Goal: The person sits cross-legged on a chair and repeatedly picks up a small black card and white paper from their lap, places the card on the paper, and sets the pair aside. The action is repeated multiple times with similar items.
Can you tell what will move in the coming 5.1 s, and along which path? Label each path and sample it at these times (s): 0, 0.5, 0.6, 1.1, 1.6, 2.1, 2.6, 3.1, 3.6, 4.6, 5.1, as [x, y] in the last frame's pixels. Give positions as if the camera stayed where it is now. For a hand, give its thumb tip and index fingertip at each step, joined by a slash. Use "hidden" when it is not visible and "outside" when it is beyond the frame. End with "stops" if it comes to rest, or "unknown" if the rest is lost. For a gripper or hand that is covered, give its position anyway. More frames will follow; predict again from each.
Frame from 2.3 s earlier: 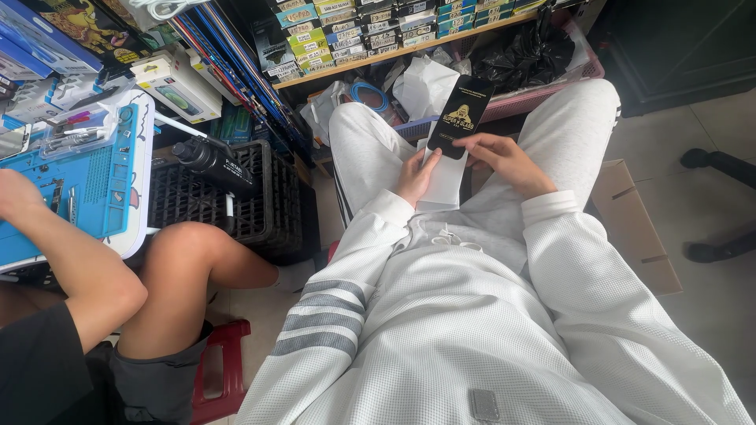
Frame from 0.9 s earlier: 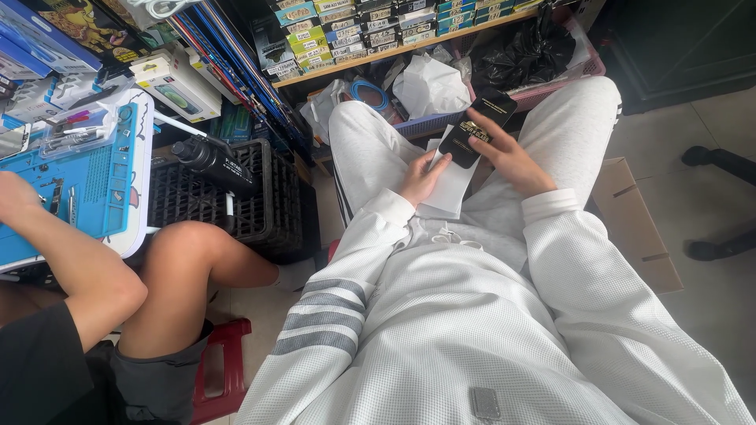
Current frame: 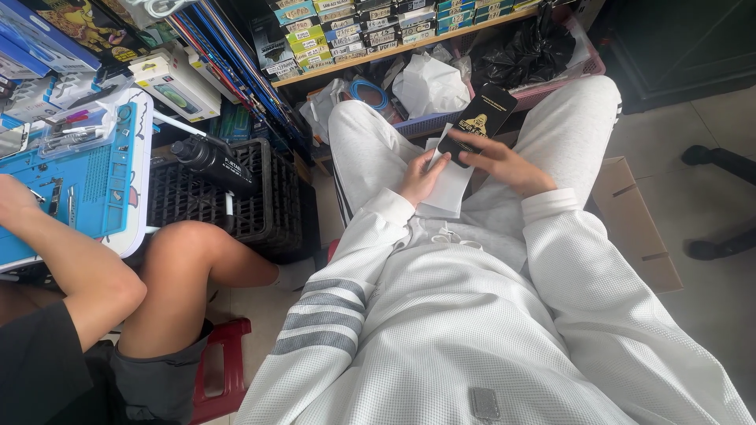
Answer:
black card with gold logo: [477, 125] [477, 128] [474, 125] [472, 124] [460, 116] [461, 114] [477, 126] stops
right hand: [459, 152]/[448, 130] [492, 120]/[512, 84] [476, 128]/[479, 96] [469, 132]/[467, 104] [458, 151]/[445, 133] [470, 138]/[460, 126] [468, 144]/[461, 117] [481, 127]/[485, 96] [455, 166]/[439, 144] [457, 167]/[440, 150] [478, 129]/[481, 96]

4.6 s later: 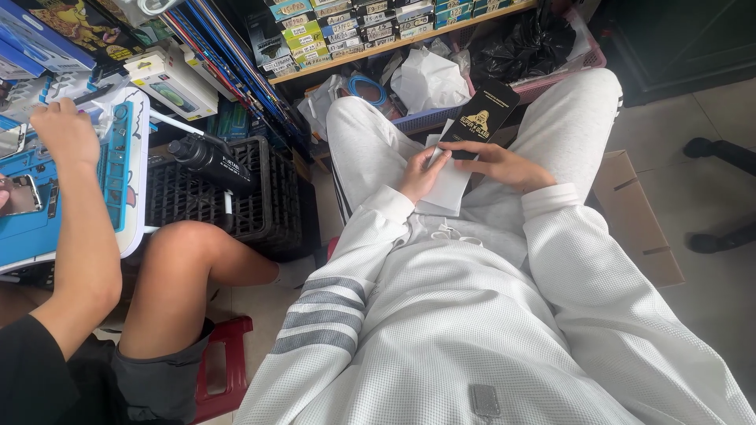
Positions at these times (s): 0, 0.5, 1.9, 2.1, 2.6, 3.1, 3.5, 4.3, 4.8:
black card with gold logo: [478, 122] [475, 120] [465, 112] [473, 121] [465, 114] [458, 111] [478, 125] stops
right hand: [456, 162]/[439, 146] [477, 124]/[481, 90] [470, 132]/[458, 122] [490, 113]/[509, 80] [487, 120]/[501, 81] [455, 157]/[440, 157] [496, 113]/[510, 81] [493, 113]/[514, 80] [482, 120]/[477, 114]

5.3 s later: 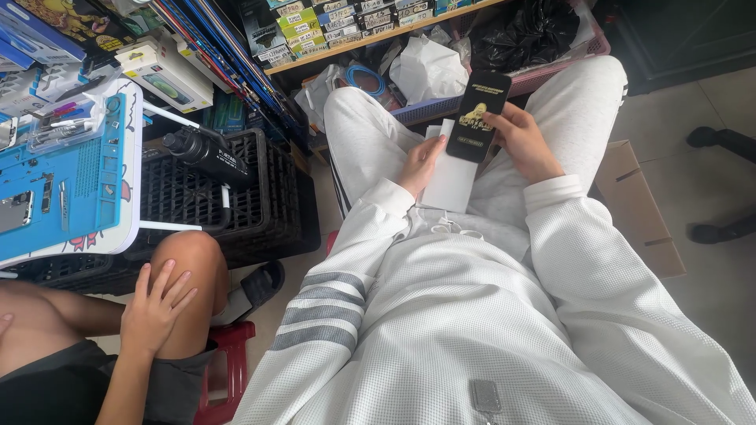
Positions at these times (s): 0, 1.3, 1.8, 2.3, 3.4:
white paper sleeve: [452, 171] [457, 167] [454, 162] [450, 162] [622, 232]
stack of white paper sleeves: [435, 201] [436, 133] [434, 196] [428, 130] [444, 168]
left hand: [447, 133]/[450, 134] [450, 142]/[446, 159] [443, 138]/[446, 144] [441, 133]/[445, 136] [440, 141]/[457, 149]
right hand: [479, 112]/[474, 108] [491, 112]/[506, 79] [484, 119]/[481, 101] [468, 134]/[462, 125] [661, 229]/[666, 223]

